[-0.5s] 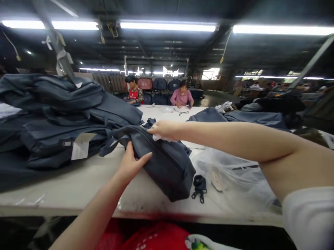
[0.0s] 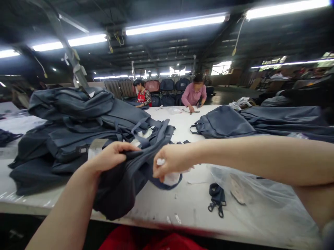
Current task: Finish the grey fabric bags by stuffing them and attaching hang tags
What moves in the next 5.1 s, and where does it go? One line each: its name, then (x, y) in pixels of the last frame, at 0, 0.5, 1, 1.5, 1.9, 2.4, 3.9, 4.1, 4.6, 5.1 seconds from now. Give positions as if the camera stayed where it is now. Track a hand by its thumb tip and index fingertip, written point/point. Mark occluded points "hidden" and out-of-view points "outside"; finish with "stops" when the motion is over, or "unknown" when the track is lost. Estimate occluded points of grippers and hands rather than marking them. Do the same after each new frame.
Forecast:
grey fabric bag: (130, 174) (130, 165) (142, 164) (145, 164) (142, 165) (145, 164) (141, 188) (138, 184) (132, 176) (134, 179)
crumpled white wad: (170, 177) (164, 139) (161, 142) (164, 143) (166, 149) hidden hidden hidden hidden hidden
left hand: (122, 160)/(139, 152) (106, 166)/(110, 163) (107, 140)/(106, 138) (152, 140)/(147, 141) (139, 147)/(141, 148) (92, 187)/(85, 188) (124, 172)/(123, 175) unknown
right hand: (157, 171)/(159, 172) (164, 142)/(157, 130) (161, 139)/(156, 138) (162, 142)/(159, 141) (164, 146)/(161, 145) (174, 136)/(170, 135) (138, 167)/(135, 163) unknown

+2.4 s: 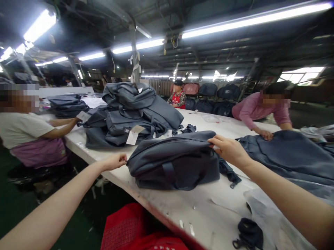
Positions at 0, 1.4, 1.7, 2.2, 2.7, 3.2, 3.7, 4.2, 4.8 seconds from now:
grey fabric bag: (175, 161) (168, 181) (167, 176) (166, 166) (164, 170) (163, 172) (163, 166) (160, 166) (161, 168)
rolled shoulder strap with clips: (249, 234) (249, 234) (249, 234) (249, 234) (246, 231) (233, 189) (118, 184) (132, 189) (128, 192)
left hand: (130, 161)/(125, 160) (159, 160)/(156, 163) unknown
right hand: (213, 146)/(207, 142) (168, 161)/(166, 156) unknown

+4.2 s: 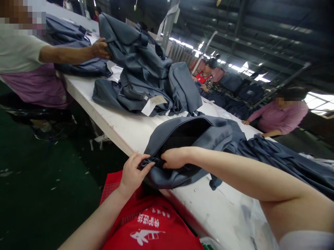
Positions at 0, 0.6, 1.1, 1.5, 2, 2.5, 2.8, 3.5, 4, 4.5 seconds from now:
grey fabric bag: (188, 149) (189, 152) (189, 153) (189, 152) (189, 153) (190, 153) (191, 153) (189, 157) (189, 152) (203, 163)
rolled shoulder strap with clips: (151, 162) (148, 164) (155, 167) (154, 166) (149, 167) (144, 168) (143, 169) hidden hidden hidden
left hand: (152, 162)/(149, 157) (146, 168)/(147, 157) (150, 172)/(150, 169) (148, 172)/(152, 166) (144, 167)/(145, 169) (145, 173)/(142, 173) (145, 173)/(142, 175) (147, 177)/(145, 179) (166, 149)/(167, 132) (165, 138)/(175, 123)
right hand: (164, 167)/(164, 164) (152, 169)/(152, 167) (161, 169)/(157, 166) (162, 167)/(153, 171) (151, 171)/(151, 171) (150, 171)/(152, 173) (149, 170)/(155, 173) (153, 171)/(154, 170) (183, 151)/(183, 144) (202, 190)/(196, 165)

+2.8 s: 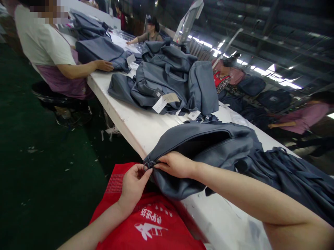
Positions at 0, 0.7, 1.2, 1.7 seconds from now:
grey fabric bag: (201, 156) (198, 160) (198, 155) (213, 169)
left hand: (151, 169)/(148, 171) (152, 174)/(150, 175) (174, 149)/(178, 132) (175, 137)/(188, 123)
right hand: (155, 167)/(161, 170) (159, 168)/(160, 167) (192, 153)/(193, 145) (209, 197)/(205, 169)

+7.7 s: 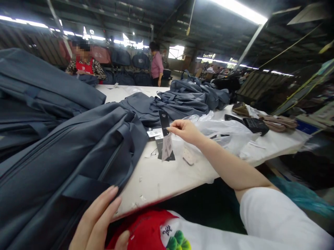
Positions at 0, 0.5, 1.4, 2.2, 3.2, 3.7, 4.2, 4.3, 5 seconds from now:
grey fabric bag: (73, 170) (73, 170) (73, 170) (73, 170) (73, 170) (73, 170) (73, 170) (73, 170) (16, 213)
black and white hang tag set: (166, 135) (133, 175) (149, 192) (143, 189) (126, 208) (122, 216) outside outside (41, 224)
left hand: (127, 214)/(126, 190) (147, 184)/(147, 183) (140, 187)/(140, 181) (148, 193)/(146, 194) (130, 207)/(135, 188) (129, 209)/(134, 202) outside outside (26, 203)/(47, 177)
right hand: (167, 129)/(171, 133) (141, 173)/(144, 174) (146, 188)/(150, 188) (147, 177)/(139, 172) (148, 168)/(146, 167) (136, 178)/(133, 178) (100, 161)/(94, 172) (93, 151)/(94, 161) (67, 178)/(71, 171)

